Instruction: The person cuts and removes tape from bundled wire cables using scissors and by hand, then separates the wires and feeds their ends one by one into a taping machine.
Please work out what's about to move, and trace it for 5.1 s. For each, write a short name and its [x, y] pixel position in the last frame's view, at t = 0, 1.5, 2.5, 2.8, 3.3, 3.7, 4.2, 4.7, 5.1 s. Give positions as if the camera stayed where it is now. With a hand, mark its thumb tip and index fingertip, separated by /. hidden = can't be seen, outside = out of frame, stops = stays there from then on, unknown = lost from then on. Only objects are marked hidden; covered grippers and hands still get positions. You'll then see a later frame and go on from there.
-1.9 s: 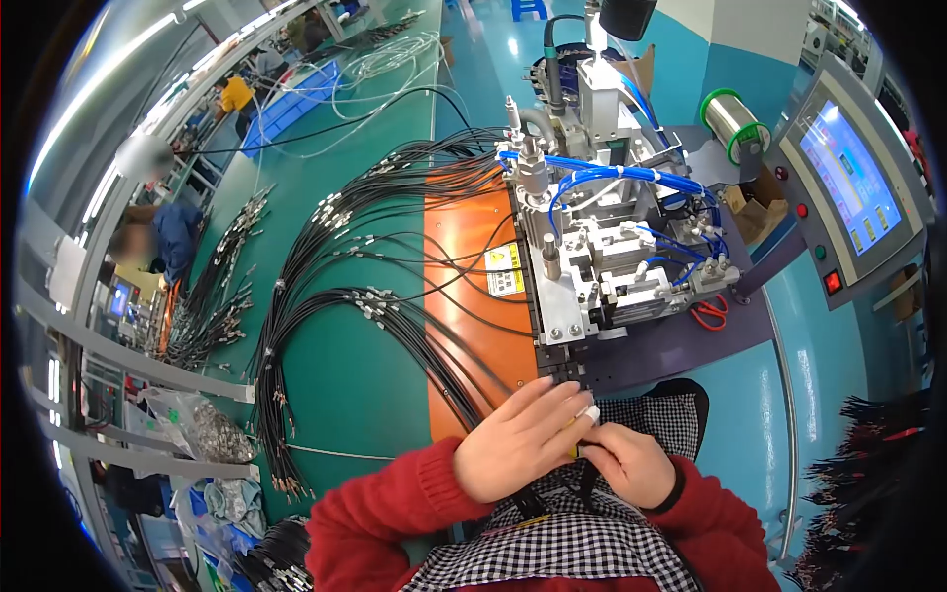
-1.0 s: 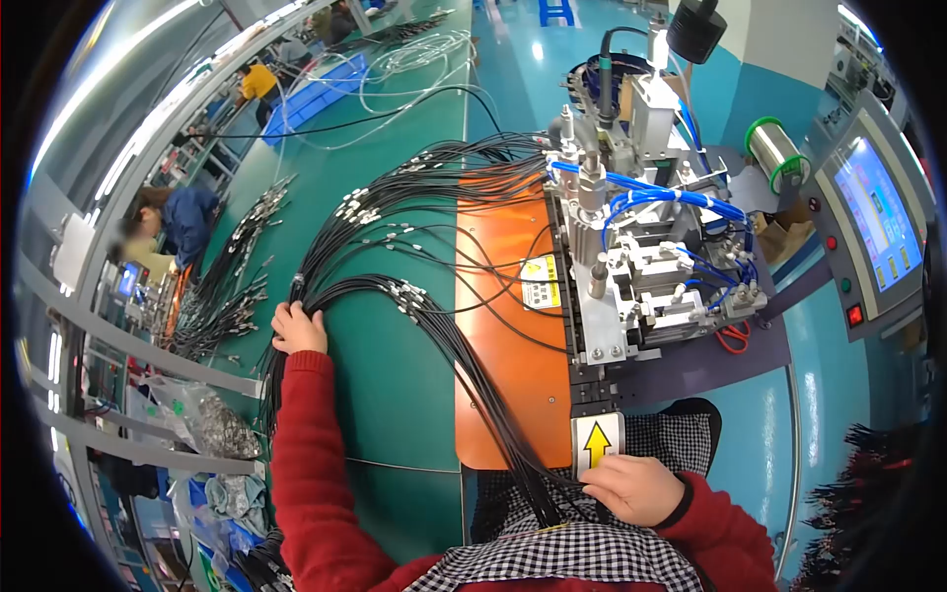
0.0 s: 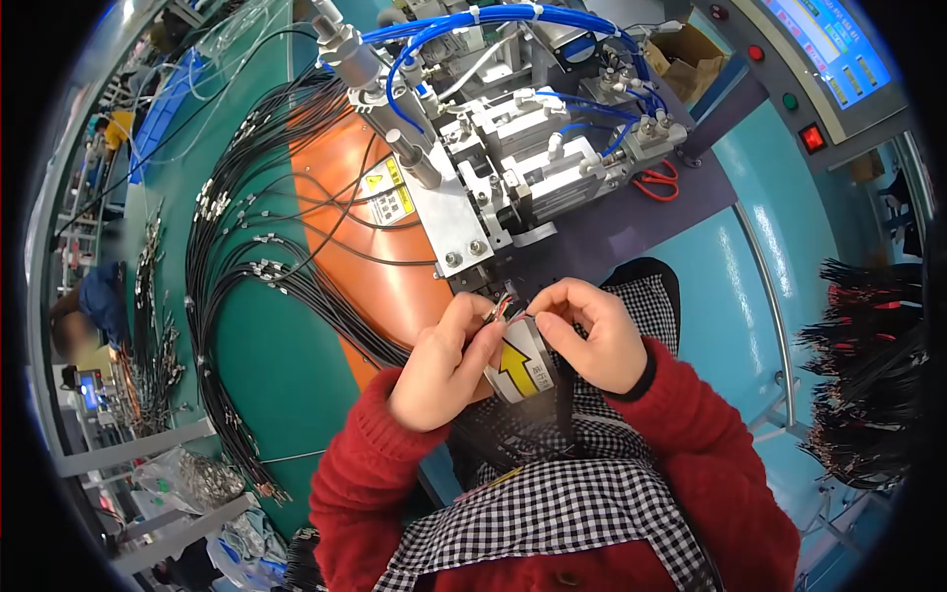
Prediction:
black cable with stripped wires: [363, 303] [354, 307] [358, 291] [357, 292] [359, 287] [358, 284] [357, 284] [354, 283] [357, 276]
left hand: [496, 331]/[496, 325] [488, 326]/[492, 321] [474, 329]/[486, 297] [469, 333]/[490, 299] [464, 329]/[490, 294] [462, 325]/[489, 292] [466, 324]/[494, 288] [468, 320]/[500, 285] [430, 341]/[450, 314]
right hand: [542, 327]/[534, 314] [511, 323]/[507, 314] [531, 289]/[526, 290] [528, 290]/[523, 286] [527, 287]/[526, 291] [524, 287]/[529, 296] stops

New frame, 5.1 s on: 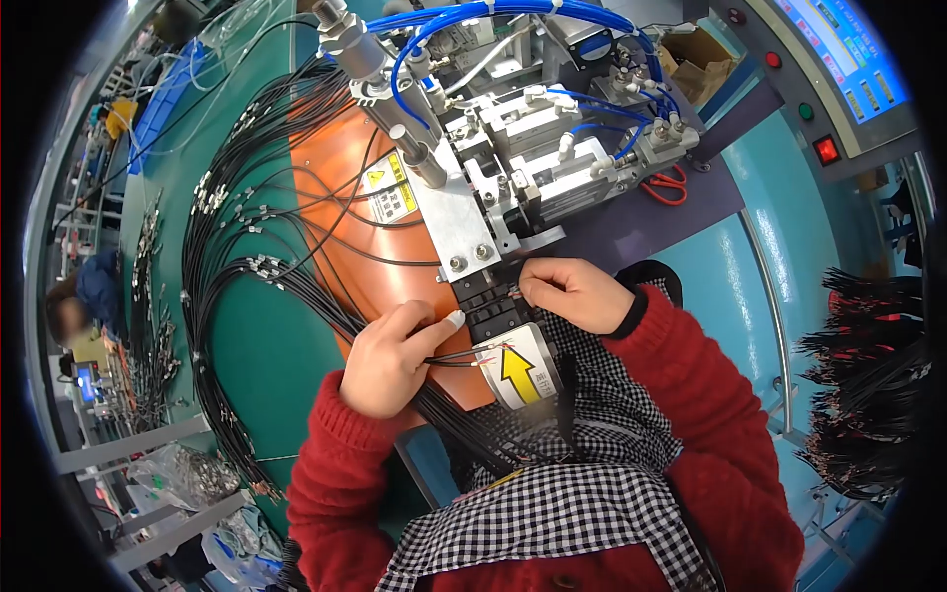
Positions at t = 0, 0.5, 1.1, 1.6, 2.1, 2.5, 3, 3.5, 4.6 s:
left hand: [431, 345]/[452, 318] [471, 343]/[482, 322] [496, 328]/[498, 304] [497, 333]/[492, 305] [495, 340]/[492, 309] [489, 343]/[498, 321] [490, 334]/[490, 318] [490, 321]/[487, 314] [488, 324]/[488, 316]
right hand: [528, 290]/[529, 304] [542, 331]/[534, 322] [525, 318]/[525, 309] [529, 310]/[525, 306] [525, 323]/[519, 311] [523, 325]/[522, 313] [511, 326]/[507, 314] [519, 319]/[515, 309] [518, 320]/[509, 308]

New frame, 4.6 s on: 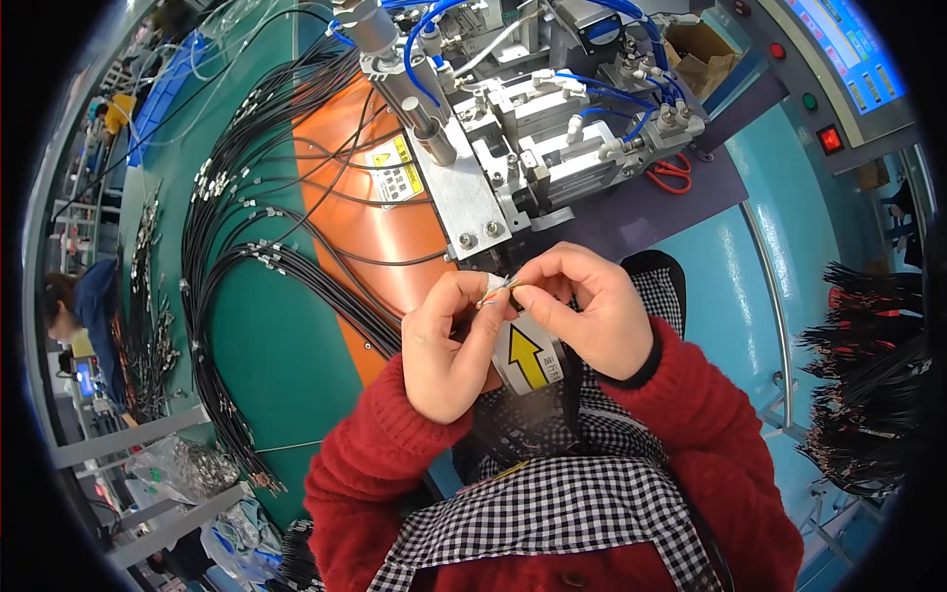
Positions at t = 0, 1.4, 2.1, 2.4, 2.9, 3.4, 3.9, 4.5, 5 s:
black cable with stripped wires: [358, 283] [371, 269] [374, 265] [373, 262] [367, 266] [359, 262] [365, 261] [367, 247] [367, 247]
black cable with stripped wires: hidden hidden hidden hidden hidden hidden hidden [353, 269] [373, 272]
left hand: [497, 303]/[498, 295] [479, 316]/[496, 284] [481, 313]/[506, 277] [480, 307]/[507, 275] [479, 305]/[509, 273] [481, 304]/[511, 276] [477, 302]/[508, 273] [444, 307]/[456, 284] [524, 315]/[529, 297]
right hand: [528, 299]/[519, 287] [540, 276]/[541, 274] [538, 274]/[539, 281] [536, 275]/[539, 283] [534, 274]/[536, 284] [538, 273]/[537, 285] [532, 271]/[536, 287] [545, 259]/[541, 274] [560, 312]/[555, 301]

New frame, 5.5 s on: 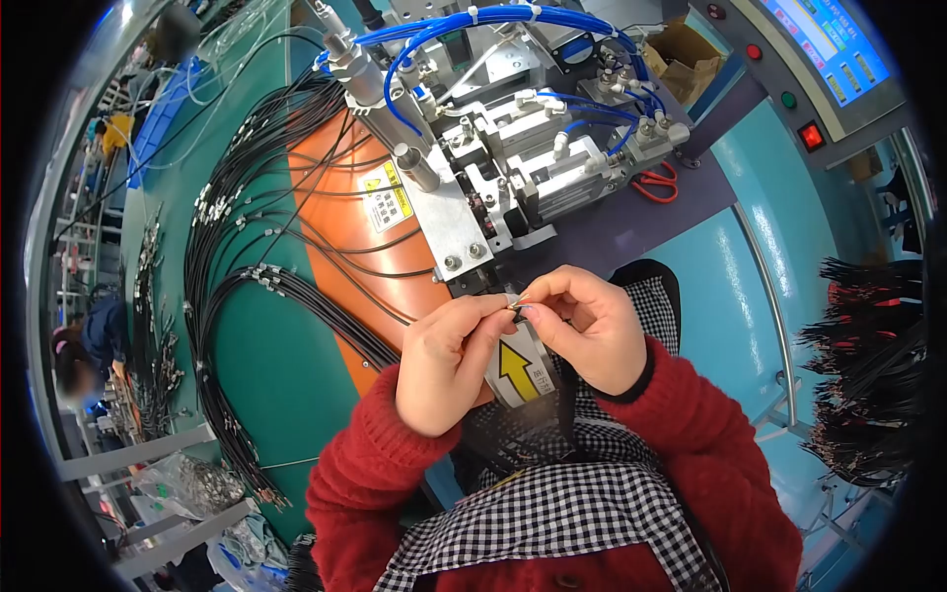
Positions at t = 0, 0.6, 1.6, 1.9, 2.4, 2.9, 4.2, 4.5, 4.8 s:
left hand: [504, 325]/[509, 310] [503, 317]/[505, 310] [508, 318]/[512, 306] [512, 328]/[514, 315] [505, 317]/[508, 309] [508, 321]/[511, 314] [463, 325]/[491, 298] stops
right hand: [531, 317]/[527, 301] [529, 318]/[526, 303] [552, 302]/[552, 299] [548, 303]/[548, 299] [534, 313]/[528, 305] [534, 313]/[532, 310] [531, 294]/[527, 288] stops

